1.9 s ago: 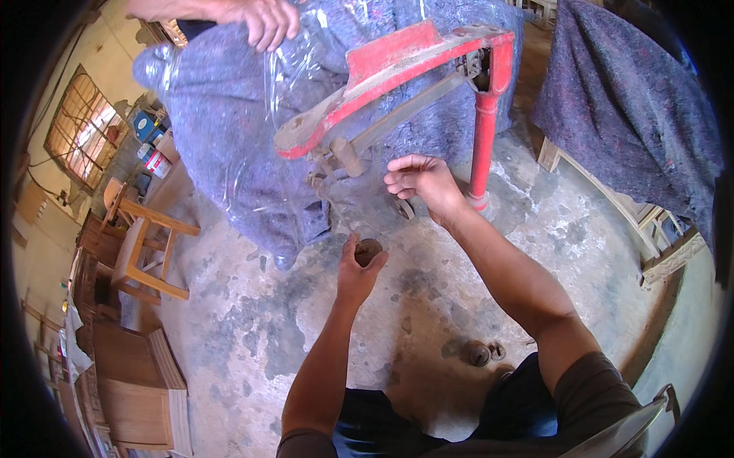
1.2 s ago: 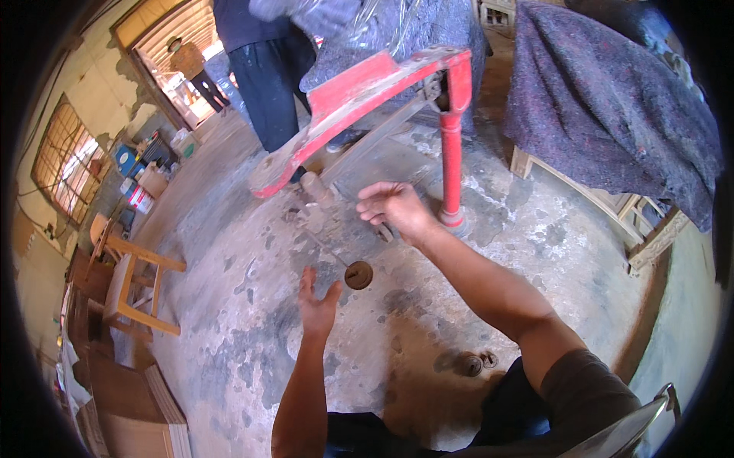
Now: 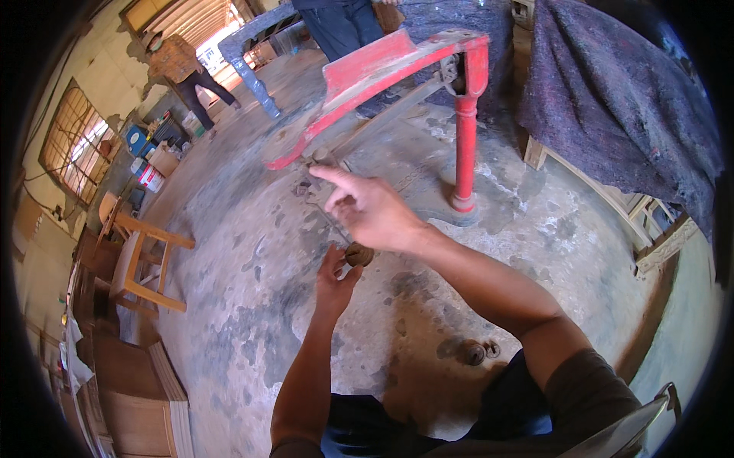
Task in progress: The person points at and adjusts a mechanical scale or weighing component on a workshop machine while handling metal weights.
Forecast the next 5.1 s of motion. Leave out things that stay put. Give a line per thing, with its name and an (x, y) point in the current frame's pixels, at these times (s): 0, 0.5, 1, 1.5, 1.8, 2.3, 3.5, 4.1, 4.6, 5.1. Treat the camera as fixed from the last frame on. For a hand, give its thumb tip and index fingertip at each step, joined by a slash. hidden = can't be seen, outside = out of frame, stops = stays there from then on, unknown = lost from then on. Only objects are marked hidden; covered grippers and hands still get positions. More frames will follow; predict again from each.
sliding metal poise: (322, 160) (343, 149) (423, 88) (427, 91) (431, 86) (431, 86) (431, 86) (431, 93) (405, 107) (327, 159)
left hand: (359, 269)/(335, 245) (340, 276)/(316, 253) (326, 284)/(302, 262) (329, 286)/(306, 262) (331, 289)/(308, 264) (340, 282)/(318, 256) (330, 289)/(311, 264) (331, 293)/(312, 269) (345, 291)/(328, 269) (354, 288)/(342, 266)
right hand: (346, 207)/(318, 176) (376, 187)/(344, 142) (422, 135)/(421, 93) (410, 143)/(409, 94) (414, 128)/(419, 101) (360, 263)/(347, 232) (348, 253)/(341, 237) (417, 121)/(430, 104) (400, 139)/(406, 90) (370, 166)/(368, 126)

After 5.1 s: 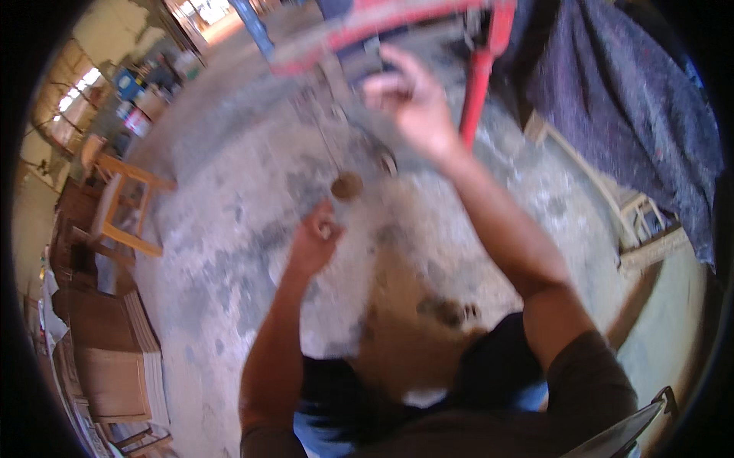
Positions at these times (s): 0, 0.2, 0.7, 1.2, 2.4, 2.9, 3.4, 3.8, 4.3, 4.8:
weight hanger with round pan: (346, 187) (346, 187) (346, 187) (346, 187) (331, 181) (337, 192) (347, 183) (347, 183) (347, 183) (339, 190)
large slotted metal weight: (450, 314) (450, 314) (452, 315) (460, 247) (337, 172) (340, 187) (344, 182) (344, 182) (344, 182) (332, 186)
small slotted metal weight: (470, 311) (470, 311) (470, 311) (470, 311) (470, 311) (470, 311) (470, 311) (473, 314) (422, 213) (348, 178)
left hand: (339, 229)/(328, 204) (320, 236)/(312, 208) (303, 251)/(295, 226) (320, 253)/(313, 225) (340, 198)/(323, 175) (322, 210)/(307, 185) (289, 225)/(284, 200) (303, 224)/(289, 206) (319, 223)/(309, 195) (346, 194)/(341, 171)
right hand: (377, 94)/(382, 53) (419, 159)/(412, 132) (455, 323)/(448, 303) (455, 260)/(459, 232) (341, 185)/(344, 166) (343, 208)/(334, 169) (457, 290)/(452, 268) (474, 322)/(471, 302) (432, 221)/(422, 180) (361, 185)/(337, 142)

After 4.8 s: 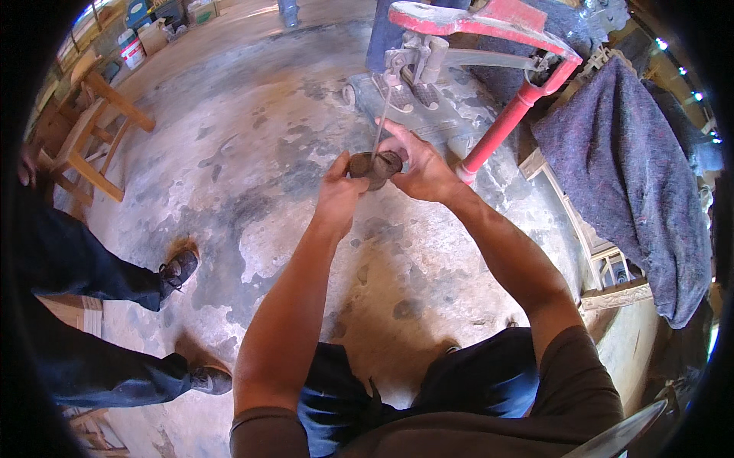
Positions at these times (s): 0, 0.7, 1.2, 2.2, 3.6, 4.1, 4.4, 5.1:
weight hanger with round pan: (366, 173) (367, 173) (370, 170) (360, 173) hidden (351, 170) (355, 169) (336, 161)
large slotted metal weight: (364, 167) (363, 167) (366, 164) (361, 170) hidden hidden hidden (338, 156)
small slotted metal weight: (388, 164) (388, 162) (389, 159) (360, 167) hidden hidden hidden (321, 146)
left hand: (369, 180)/(366, 155) (365, 184)/(368, 161) (365, 182)/(363, 156) (352, 188)/(331, 157) (317, 183)/(298, 157) (350, 166)/(332, 142) (359, 153)/(352, 132) (281, 219)/(275, 185)
right hand: (390, 175)/(380, 124) (390, 180)/(390, 119) (393, 174)/(396, 113) (412, 154)/(416, 130) (378, 138)/(409, 74) (391, 135)/(398, 79) (380, 134)/(386, 81) (510, 231)/(512, 217)

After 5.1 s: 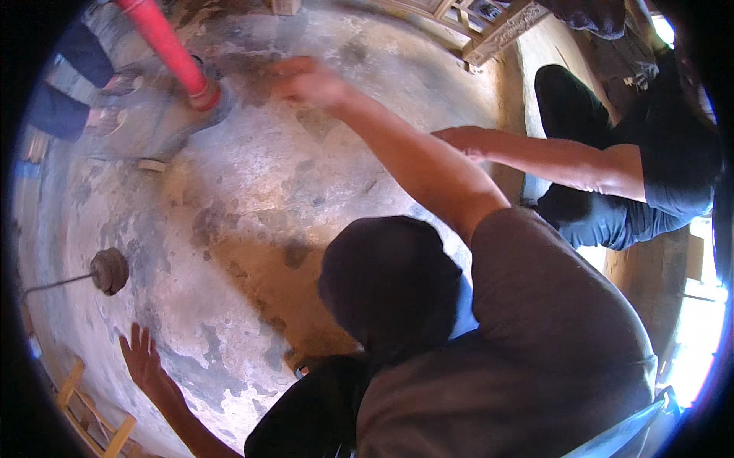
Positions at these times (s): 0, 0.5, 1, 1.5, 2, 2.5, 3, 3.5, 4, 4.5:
weight hanger with round pan: (112, 271) (112, 271) (112, 271) (126, 242) (128, 259) (123, 254) stops
large slotted metal weight: (107, 271) (107, 271) (107, 271) (121, 243) (120, 248) stops
small slotted metal weight: (101, 273) (106, 263) (112, 252) (119, 240) (117, 247) (115, 256) stops
small slotted metal weight: (412, 150) (412, 150) (374, 143) (106, 214) (106, 257) stops
left hand: (148, 348)/(125, 329) (171, 351)/(151, 337) (168, 344)/(146, 327) (146, 256)/(114, 249) (143, 248)/(124, 236) (145, 285)/(118, 279) (143, 276)/(117, 270) (145, 277)/(118, 270) stops
right hand: (285, 96)/(277, 80) (424, 246)/(422, 234) (379, 149)/(381, 142) (130, 211)/(115, 189) (125, 250)/(95, 233) (96, 189)/(90, 187) unknown

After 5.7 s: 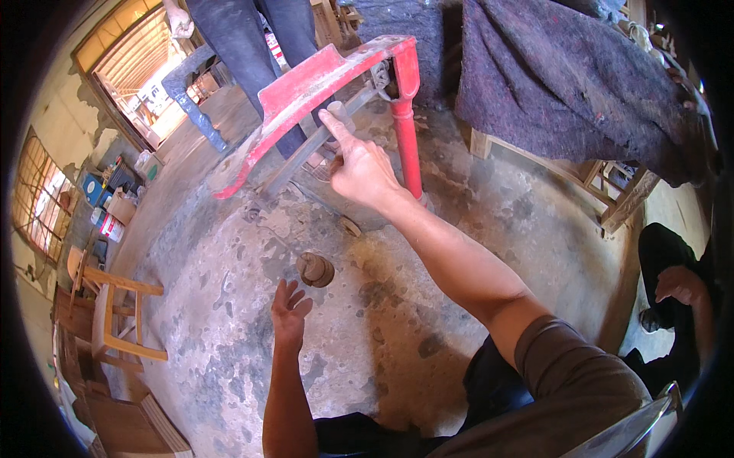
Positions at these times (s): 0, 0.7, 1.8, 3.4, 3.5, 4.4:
right hand: (344, 167)/(326, 116) (351, 143)/(345, 117) (358, 147)/(354, 146) (381, 130)/(382, 113) (378, 129)/(380, 114) (331, 219)/(317, 199)

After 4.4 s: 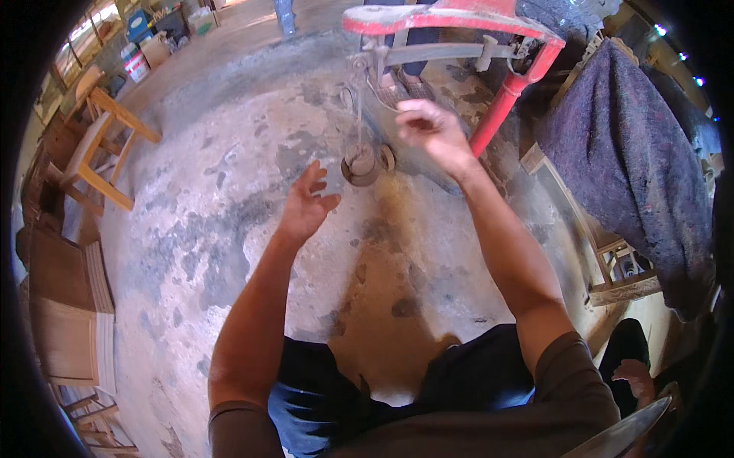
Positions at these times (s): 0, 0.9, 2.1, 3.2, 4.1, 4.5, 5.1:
large slotted metal weight: (361, 165) hidden (351, 166) stops
small slotted metal weight: (360, 158) (356, 156) (511, 56) (524, 55) (537, 55) stops
left hand: (337, 198)/(316, 164) (371, 175)/(348, 148) (356, 185)/(332, 155) (352, 190)/(328, 159) stops
right hand: (403, 133)/(399, 107) (356, 174)/(359, 141) (465, 74)/(511, 48) (478, 69)/(523, 45) (493, 68)/(535, 45) stops

